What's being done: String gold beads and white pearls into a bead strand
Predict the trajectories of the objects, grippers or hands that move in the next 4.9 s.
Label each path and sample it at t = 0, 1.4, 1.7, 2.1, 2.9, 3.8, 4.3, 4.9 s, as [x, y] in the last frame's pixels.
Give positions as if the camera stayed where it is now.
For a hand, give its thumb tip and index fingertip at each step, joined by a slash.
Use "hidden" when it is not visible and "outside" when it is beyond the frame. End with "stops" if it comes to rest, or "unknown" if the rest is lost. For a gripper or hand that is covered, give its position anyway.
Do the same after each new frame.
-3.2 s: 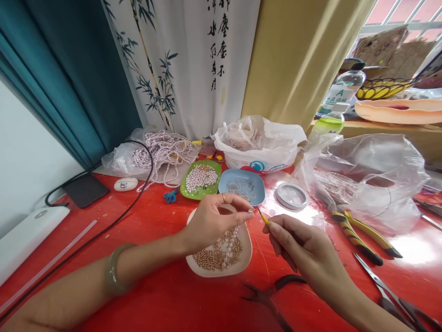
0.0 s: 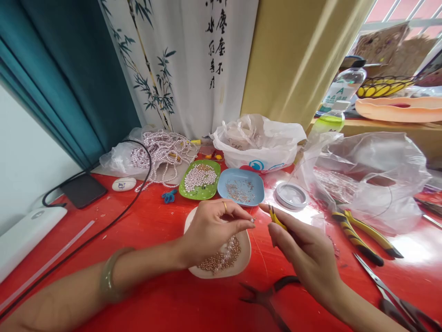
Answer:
yellow thread snips: [280, 223] hidden hidden [282, 234] [287, 241] hidden hidden [281, 229]
left hand: [254, 224]/[252, 224] [251, 222]/[249, 222] [253, 222]/[249, 223] [250, 223]/[248, 225] [253, 232]/[256, 232] [251, 233]/[247, 235] [253, 236]/[252, 241] [251, 221]/[254, 219]
right hand: [271, 223]/[259, 213] [263, 226]/[270, 244] [260, 226]/[269, 246] [260, 226]/[271, 247] [262, 231]/[279, 255] [261, 236]/[263, 245] [256, 245]/[264, 257] [267, 222]/[266, 231]

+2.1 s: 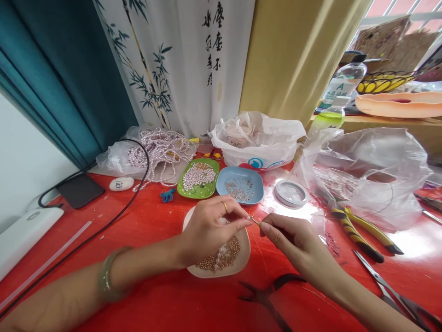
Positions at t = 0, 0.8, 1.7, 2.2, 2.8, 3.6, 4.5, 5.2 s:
pearl and gold bead strand: [221, 255] [223, 258] [220, 254] [221, 258] [222, 252] [224, 251] [222, 253] [222, 265]
yellow thread snips: [282, 232] [286, 239] hidden hidden [281, 227] [274, 224] [270, 228] [268, 233]
left hand: [250, 221]/[247, 223] [252, 231]/[255, 231] [250, 232]/[247, 234] [252, 234]/[252, 239] [250, 219]/[253, 218] [254, 219]/[247, 216] [255, 226]/[251, 221] [243, 228]/[247, 226]
right hand: [260, 224]/[270, 245] [261, 230]/[279, 254] [261, 235]/[262, 244] [255, 244]/[263, 255] [267, 220]/[266, 229] [257, 222]/[254, 222] [264, 228]/[262, 235] [265, 232]/[257, 236]

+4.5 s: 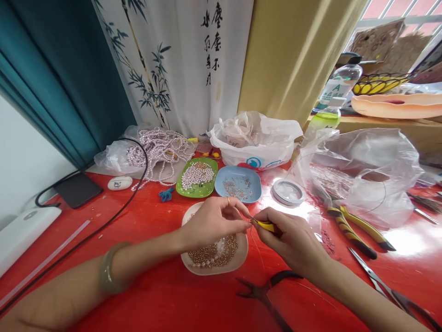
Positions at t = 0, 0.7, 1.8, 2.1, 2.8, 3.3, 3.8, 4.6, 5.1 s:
pearl and gold bead strand: [220, 250] [220, 262] [218, 249] [218, 247] [217, 248] [219, 252] [219, 250] [222, 256] [224, 255]
yellow thread snips: [267, 226] [265, 231] [273, 226] [272, 210] [281, 227] [281, 228] [281, 229] hidden hidden
left hand: [253, 223]/[249, 219] [241, 225]/[245, 224] [255, 226]/[253, 220] [252, 216]/[250, 214] [253, 217]/[251, 214] [246, 224]/[243, 223] [254, 217]/[249, 217] [254, 225]/[248, 221] [254, 224]/[248, 221]
right hand: [262, 226]/[259, 232] [262, 230]/[255, 234] [268, 224]/[257, 223] [269, 213]/[262, 216] [263, 218]/[263, 226] [262, 220]/[264, 230] [261, 219]/[260, 226] [264, 219]/[267, 233] [261, 222]/[261, 235]

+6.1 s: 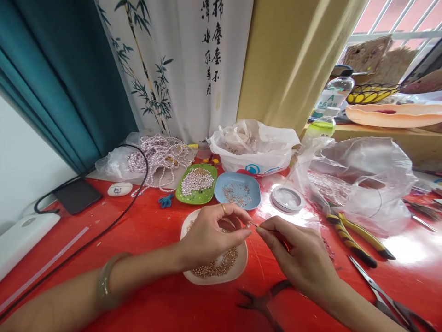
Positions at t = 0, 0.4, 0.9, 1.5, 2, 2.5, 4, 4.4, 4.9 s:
pearl and gold bead strand: [219, 259] [223, 266] [223, 265] [220, 258] [218, 258] [218, 259] [219, 259] [221, 266] [220, 269]
yellow thread snips: [282, 241] hidden hidden hidden hidden hidden hidden hidden [272, 251]
left hand: [252, 230]/[251, 225] [249, 231]/[250, 230] [253, 236]/[252, 230] [252, 229]/[251, 227] [248, 224]/[247, 221] [250, 225]/[248, 223] [254, 232]/[248, 227] [249, 223]/[250, 231] [251, 243]/[248, 242]
right hand: [261, 229]/[261, 239] [259, 230]/[263, 243] [256, 229]/[265, 248] [257, 227]/[266, 246] [256, 231]/[264, 250] [254, 232]/[264, 249] [252, 233]/[258, 248] [254, 238]/[266, 255] [253, 246]/[262, 262]

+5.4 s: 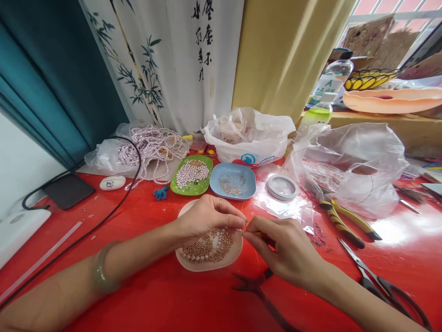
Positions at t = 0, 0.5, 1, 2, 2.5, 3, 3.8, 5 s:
pearl and gold bead strand: [215, 255] [213, 244] [213, 243] [214, 251] [213, 247] stops
yellow thread snips: [268, 241] [281, 222] [280, 223] [276, 224] [276, 223] [277, 223] [270, 218] [268, 226]
left hand: [247, 224]/[246, 225] [244, 215]/[241, 213] [245, 214]/[241, 212] [247, 221]/[246, 220] [245, 216]/[244, 215] [244, 215]/[245, 214] [243, 211]/[243, 211] [244, 218]/[242, 224]
right hand: [248, 232]/[252, 244] [257, 214]/[264, 230] [253, 217]/[258, 230] [255, 217]/[257, 230] [254, 216]/[253, 225] [255, 218]/[256, 229] [255, 215]/[253, 217] [253, 219]/[256, 230]

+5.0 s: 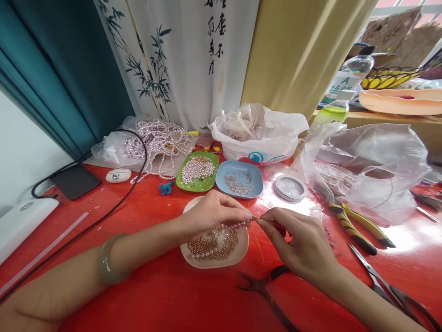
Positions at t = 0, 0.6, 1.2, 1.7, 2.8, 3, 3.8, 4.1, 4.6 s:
yellow thread snips: [278, 227] hidden hidden hidden hidden hidden [288, 217] [288, 220] [278, 213]
left hand: [253, 218]/[251, 224] [249, 220]/[250, 227] [258, 222]/[258, 216] [258, 222]/[258, 215] [256, 213]/[253, 211] [257, 217]/[253, 213] [261, 232]/[256, 219] [260, 220]/[255, 221] [257, 216]/[253, 218]
right hand: [263, 220]/[265, 231] [258, 221]/[260, 230] [266, 215]/[269, 228] [269, 217]/[270, 228] [268, 217]/[264, 212] [270, 216]/[268, 217] [266, 217]/[267, 230] [269, 220]/[268, 233] [276, 215]/[267, 213]

